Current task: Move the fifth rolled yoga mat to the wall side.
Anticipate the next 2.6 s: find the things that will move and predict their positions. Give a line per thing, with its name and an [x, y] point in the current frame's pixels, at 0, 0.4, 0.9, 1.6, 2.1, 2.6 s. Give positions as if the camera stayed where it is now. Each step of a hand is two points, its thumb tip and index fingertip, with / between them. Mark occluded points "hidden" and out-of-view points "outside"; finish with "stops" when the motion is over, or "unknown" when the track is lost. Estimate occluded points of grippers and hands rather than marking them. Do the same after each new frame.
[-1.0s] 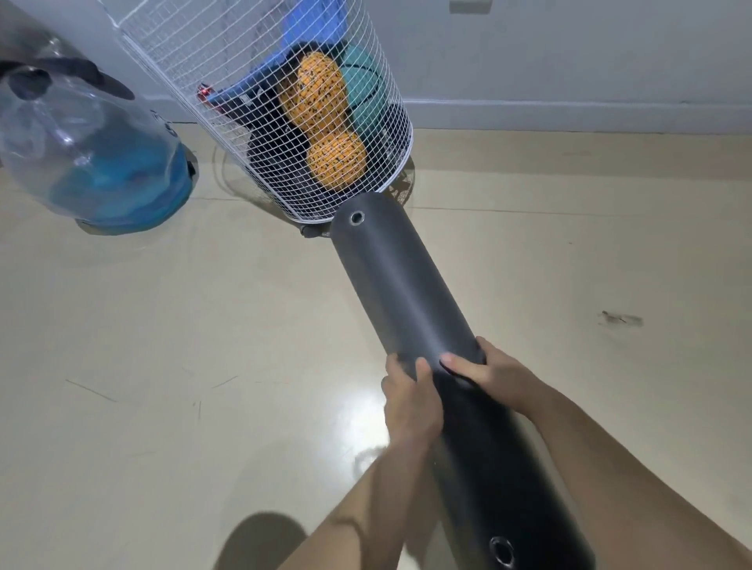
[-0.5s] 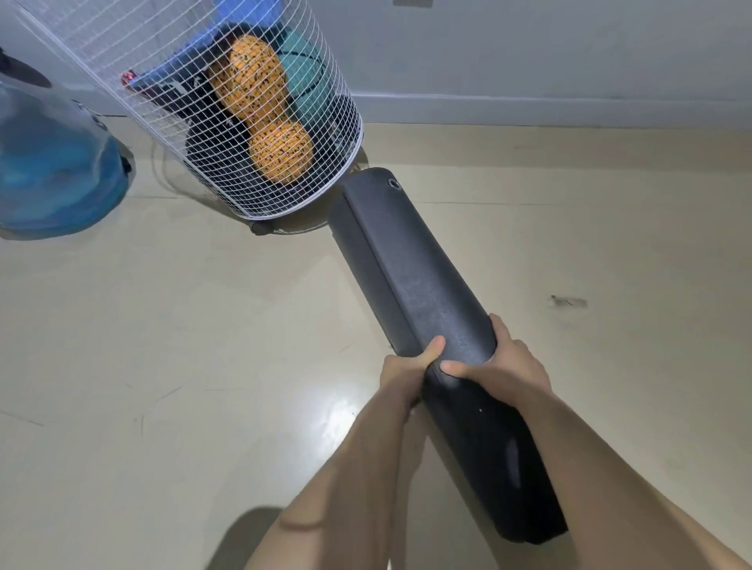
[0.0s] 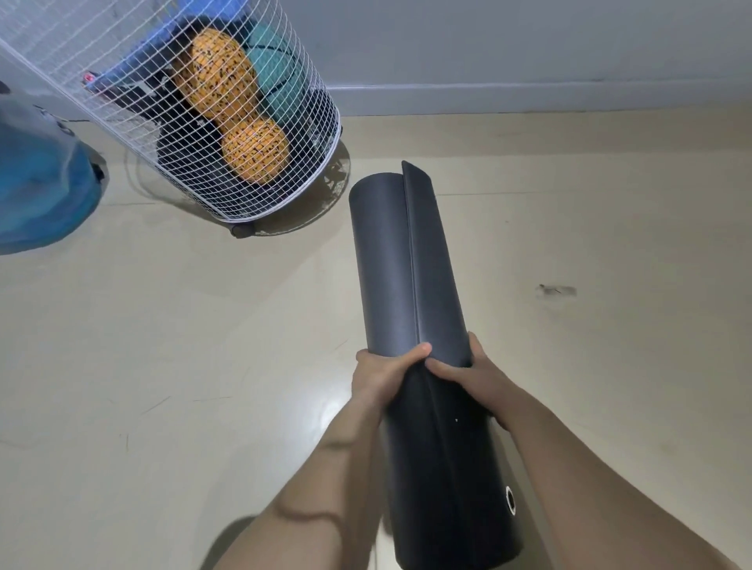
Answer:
rolled black yoga mat: [423, 364] [492, 329] outside outside outside outside
left hand: [432, 345]/[389, 354] [512, 299]/[436, 309] unknown
right hand: [423, 366]/[442, 342] [493, 333]/[519, 304] unknown

